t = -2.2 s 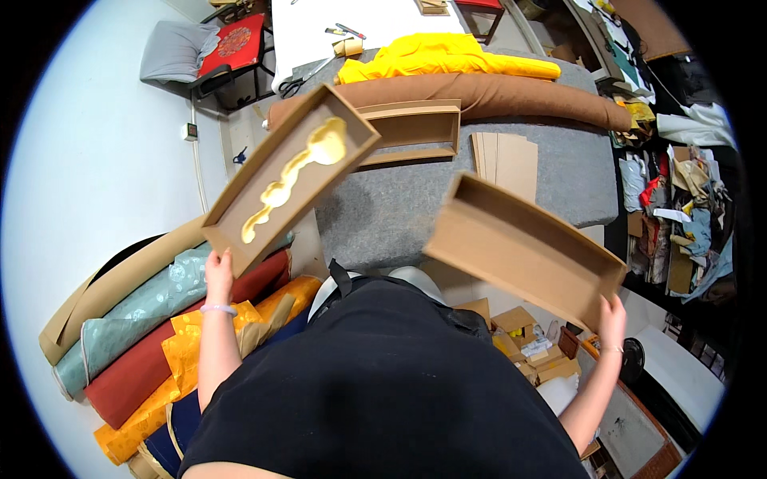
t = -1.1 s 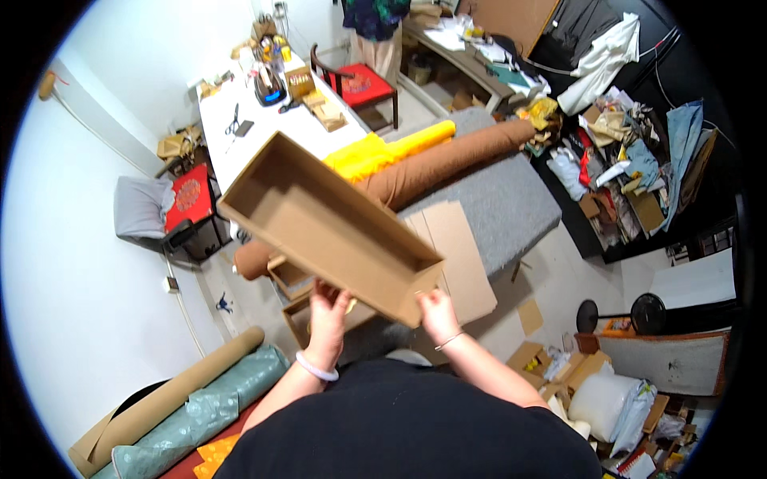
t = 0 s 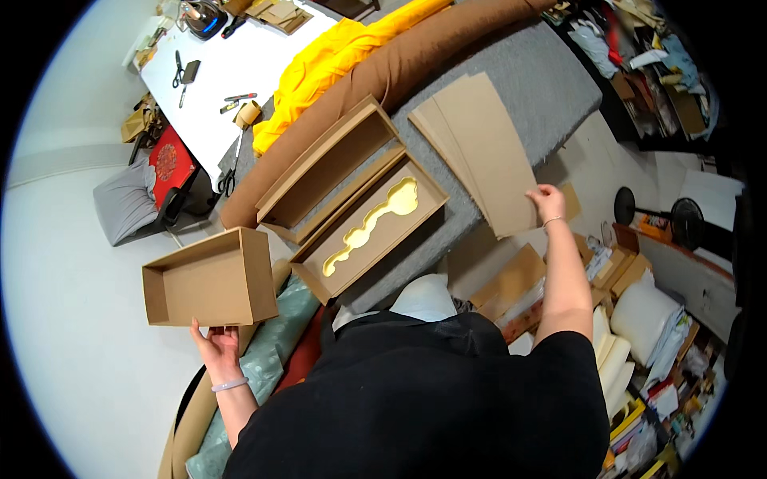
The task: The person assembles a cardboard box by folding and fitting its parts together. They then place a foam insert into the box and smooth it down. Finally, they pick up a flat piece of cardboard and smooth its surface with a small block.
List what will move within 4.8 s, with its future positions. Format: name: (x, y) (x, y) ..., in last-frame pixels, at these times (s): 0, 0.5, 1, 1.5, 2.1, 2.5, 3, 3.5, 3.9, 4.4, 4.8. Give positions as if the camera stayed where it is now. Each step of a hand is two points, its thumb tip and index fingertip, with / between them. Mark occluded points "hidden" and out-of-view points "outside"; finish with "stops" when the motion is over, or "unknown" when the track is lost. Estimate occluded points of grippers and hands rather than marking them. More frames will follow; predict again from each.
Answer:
empty cardboard box tray: (210, 281) (188, 286) (210, 285) (218, 302) (203, 311) (213, 330) (219, 319) (217, 308) (196, 270) (154, 256) (136, 194)
stack of grey cardboard sheets: (479, 150) (486, 151) (476, 151) (480, 155) (479, 147) (475, 150) (465, 156) (469, 151) (526, 176) (713, 153) (389, 123)
left hand: (192, 318)/(213, 311) (171, 313)/(189, 305) (186, 321)/(209, 314) (199, 342)/(222, 330) (190, 350)/(211, 338) (199, 363)/(219, 354) (203, 357)/(224, 346) (197, 334)/(219, 325) (182, 291)/(200, 287) (150, 273)/(162, 266) (122, 215)/(136, 209)
right hand: (527, 192)/(536, 188) (542, 176)/(547, 169) (512, 204)/(516, 211) (503, 213)/(495, 218) (510, 208)/(506, 217) (500, 187)/(526, 175) (496, 206)/(520, 211) (487, 205)/(480, 200) (549, 234)/(547, 229) (646, 352)/(645, 313) (395, 285)/(397, 256)

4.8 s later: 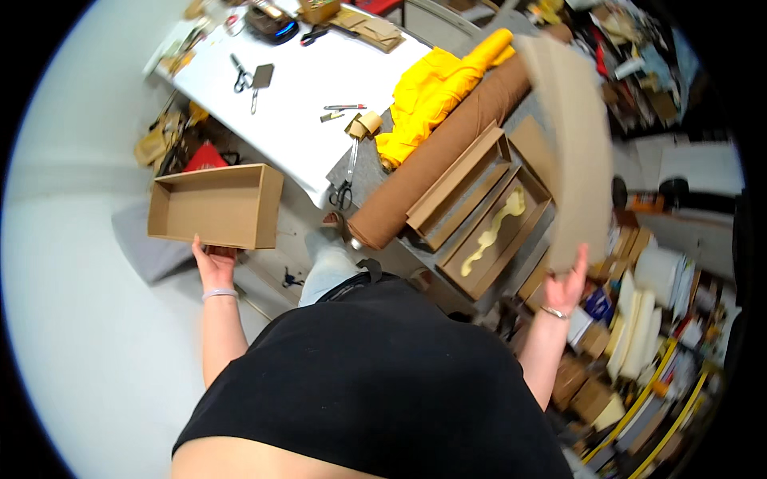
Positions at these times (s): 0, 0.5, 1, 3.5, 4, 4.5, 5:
empty cardboard box tray: (216, 207) (211, 154) (198, 132) (216, 93) (219, 90) hidden hidden
stack of grey cardboard sheets: (575, 150) (356, 131) (299, 120) stops
brown cardboard lid panel: (533, 150) (533, 150) (533, 150) (352, 64) (263, 24) (202, 85) (210, 83)
left hand: (196, 234)/(213, 228) (186, 168)/(201, 171) (169, 137)/(181, 150) (198, 104)/(204, 105) (199, 105)/(201, 107) (180, 97)/(187, 96) (198, 101)/(198, 99)
right hand: (585, 245)/(572, 232) (373, 164)/(373, 162) (300, 162)/(298, 175) unknown

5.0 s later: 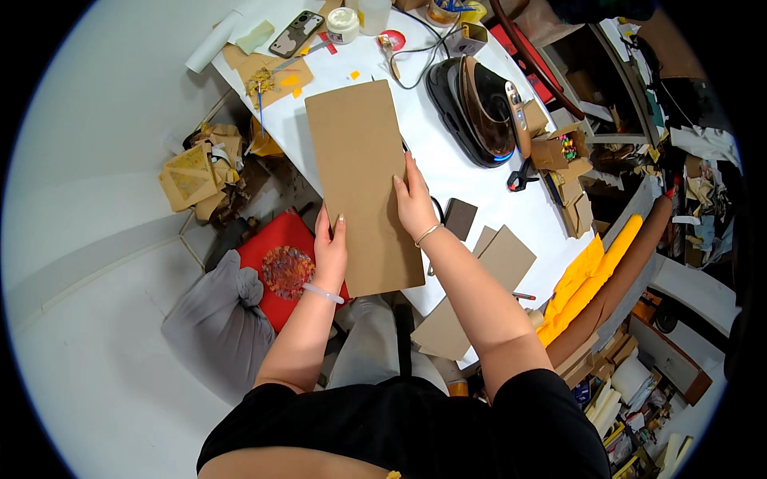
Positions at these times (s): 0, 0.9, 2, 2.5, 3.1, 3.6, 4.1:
armchair with red seat and grey back: (254, 293) (261, 287) (250, 231) (240, 229) (228, 227) (290, 274) (304, 261)
left hand: (343, 219)/(332, 200) (253, 335)/(248, 336) (219, 230)/(210, 209) (238, 225)/(228, 214) (235, 218)/(229, 214) (247, 203)/(242, 211) (253, 200)/(250, 206)
right hand: (397, 178)/(409, 153) (476, 391)/(483, 380) (330, 368)/(332, 367) (326, 323)/(323, 327) (349, 334)/(341, 335) (363, 329)/(357, 332) (359, 321)/(356, 328)

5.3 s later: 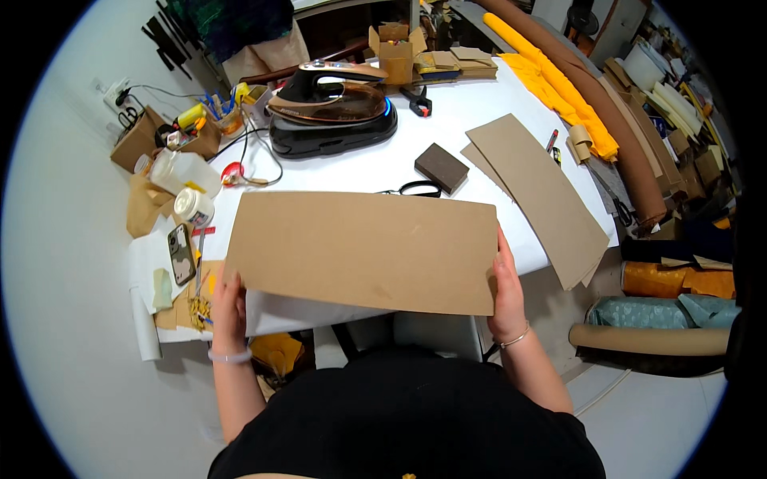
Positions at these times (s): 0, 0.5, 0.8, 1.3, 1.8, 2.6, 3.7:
brown cardboard lid panel: (363, 250) (347, 290) (350, 288) (346, 289) (346, 280) (346, 283) (348, 190)
large black tailor scissors: (411, 189) (411, 189) (381, 201) (427, 145) (524, 100) stops
dark sanding block: (441, 168) (441, 168) (441, 168) (441, 168) (441, 168) (430, 161) (459, 98)
left hand: (234, 275)/(238, 255) (252, 347)/(222, 312) (251, 345)/(222, 310) (240, 346)/(218, 320) (244, 342)/(222, 315) (249, 344)/(231, 322) (252, 268)/(234, 251)
right hand: (498, 258)/(494, 225) (494, 212)/(474, 206) (432, 204)/(425, 189) (479, 152)/(476, 145) (528, 120)/(537, 122) (434, 184)/(436, 149) (454, 140)/(433, 146)

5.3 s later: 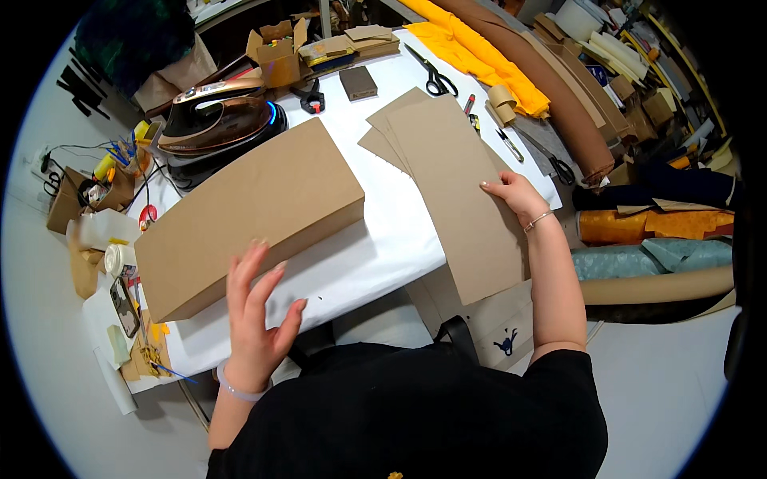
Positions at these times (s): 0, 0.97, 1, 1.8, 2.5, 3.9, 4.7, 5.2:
stack of grey cardboard sheets: (401, 134) (401, 134) (401, 134) (511, 177) (468, 114) (445, 151) stops
grey cardboard sheet: (465, 198) (464, 204) (460, 201) (344, 174) (437, 240) hidden hidden hidden
grey cardboard sheet: hidden hidden hidden hidden hidden (242, 217) (248, 238) (254, 234)
left hand: (290, 300)/(281, 266) (431, 242)/(411, 226) (432, 241)/(414, 224) (292, 211)/(290, 190) (300, 230)/(326, 191) (157, 307)/(146, 290) (191, 320)/(166, 297) (188, 319)/(164, 301)
right hand: (483, 185)/(485, 184) (488, 195)/(482, 191) (492, 194)/(485, 190) (571, 230)/(573, 226) (612, 239)/(600, 220) (419, 177)/(415, 158) (396, 212)/(396, 178) (384, 231)/(396, 184)

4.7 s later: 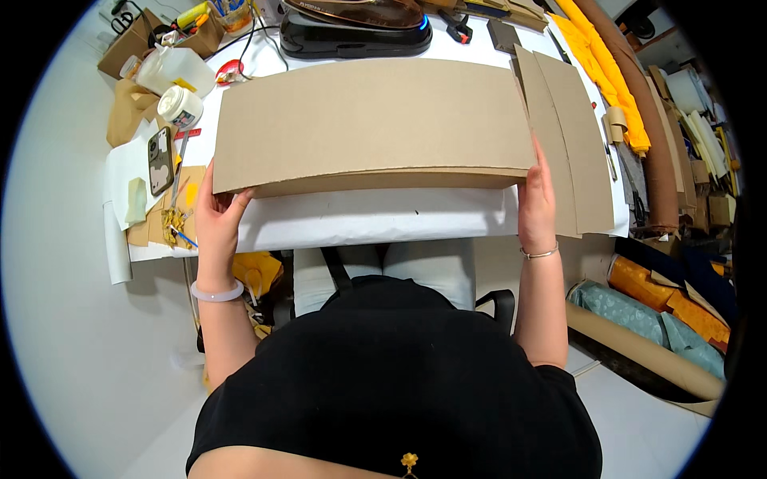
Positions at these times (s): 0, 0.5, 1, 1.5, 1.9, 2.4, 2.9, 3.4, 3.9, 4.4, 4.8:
grey cardboard sheet: (374, 117) (377, 117) (380, 116) (386, 116) (390, 116) (363, 119) (358, 123) (363, 132) (398, 126) (412, 127) (449, 122)
left hand: (251, 187)/(226, 154) (243, 187)/(219, 160) (245, 192)/(222, 166) (236, 192)/(205, 161) (237, 191)/(212, 156) (248, 187)/(223, 155) (254, 189)/(227, 157) (261, 202)/(232, 167) (234, 197)/(211, 168) (225, 190)/(199, 161) (241, 129)/(226, 92)
right hand: (529, 163)/(531, 134) (503, 175)/(530, 140) (497, 179)/(528, 142) (509, 175)/(539, 142) (513, 179)/(534, 150) (532, 178)/(543, 156) (539, 178)/(548, 154) (543, 195)/(554, 173) (517, 187)/(531, 159) (510, 184)/(529, 152) (523, 181)/(542, 150)

